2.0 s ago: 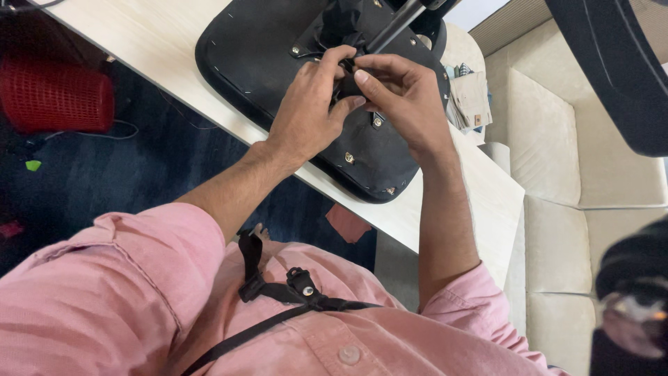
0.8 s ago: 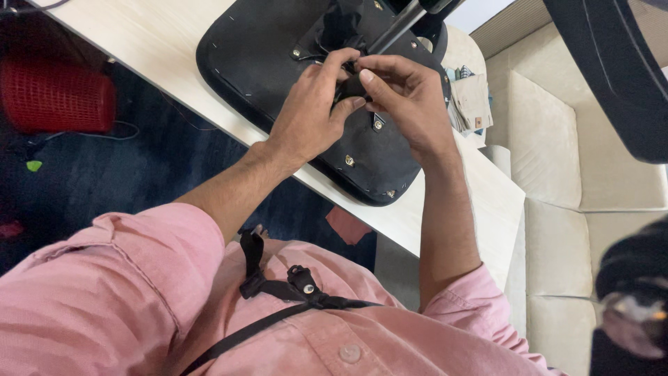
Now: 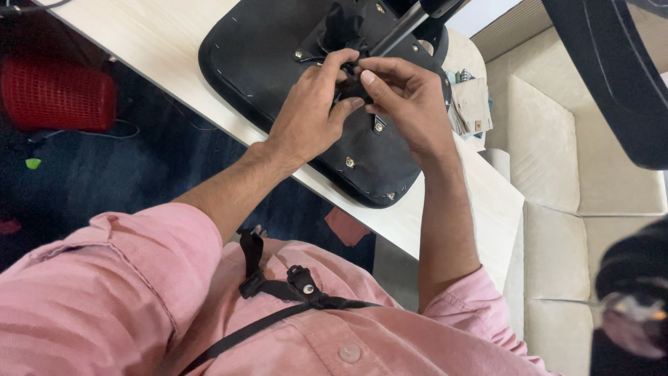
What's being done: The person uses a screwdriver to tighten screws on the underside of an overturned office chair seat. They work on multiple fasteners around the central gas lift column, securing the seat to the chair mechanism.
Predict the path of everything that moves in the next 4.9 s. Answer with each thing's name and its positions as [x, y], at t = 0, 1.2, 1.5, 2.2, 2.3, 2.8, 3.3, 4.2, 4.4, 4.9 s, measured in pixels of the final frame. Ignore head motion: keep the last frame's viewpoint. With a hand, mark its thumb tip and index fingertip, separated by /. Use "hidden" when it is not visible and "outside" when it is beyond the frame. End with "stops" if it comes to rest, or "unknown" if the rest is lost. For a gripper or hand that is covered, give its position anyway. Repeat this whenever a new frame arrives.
left hand: [360, 105]/[352, 53] [361, 104]/[353, 53] [365, 107]/[353, 55] [372, 117]/[352, 54] [369, 116]/[348, 58] [364, 111]/[351, 92] [358, 101]/[349, 79] [359, 98]/[350, 78] [363, 105]/[347, 74] [362, 110]/[345, 83]

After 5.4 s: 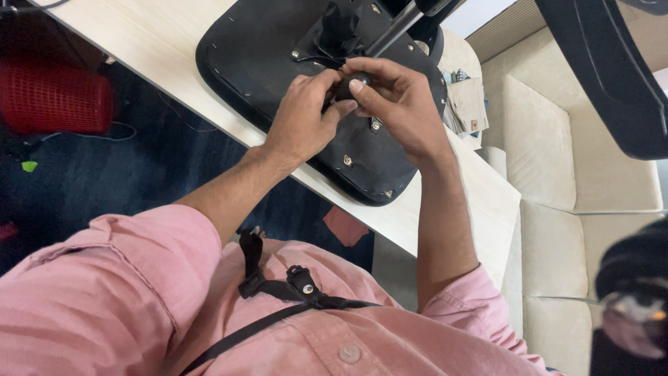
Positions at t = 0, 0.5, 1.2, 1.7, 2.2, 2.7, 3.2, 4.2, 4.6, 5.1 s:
left hand: [356, 108]/[347, 86] [358, 106]/[346, 80] [358, 108]/[346, 89] [358, 108]/[344, 79] [357, 111]/[344, 87] [355, 105]/[347, 78] [359, 111]/[348, 78] [354, 104]/[347, 65] [352, 107]/[344, 59] [358, 112]/[342, 62]

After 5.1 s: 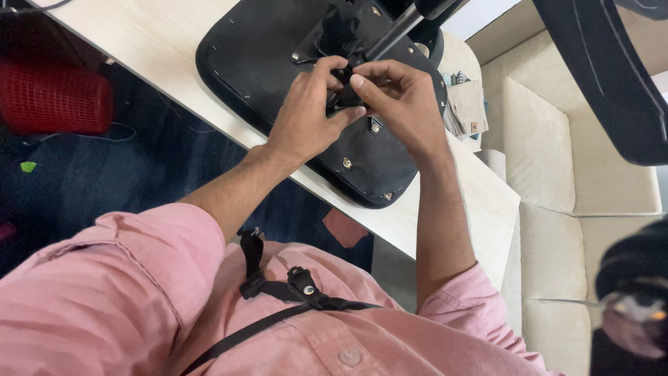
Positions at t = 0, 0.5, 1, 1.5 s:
left hand: [358, 113]/[343, 64] [354, 108]/[346, 63] [358, 121]/[344, 78] [355, 125]/[342, 98]
right hand: [358, 84]/[356, 72] [358, 86]/[357, 68] [356, 93]/[354, 77] [356, 98]/[354, 82]

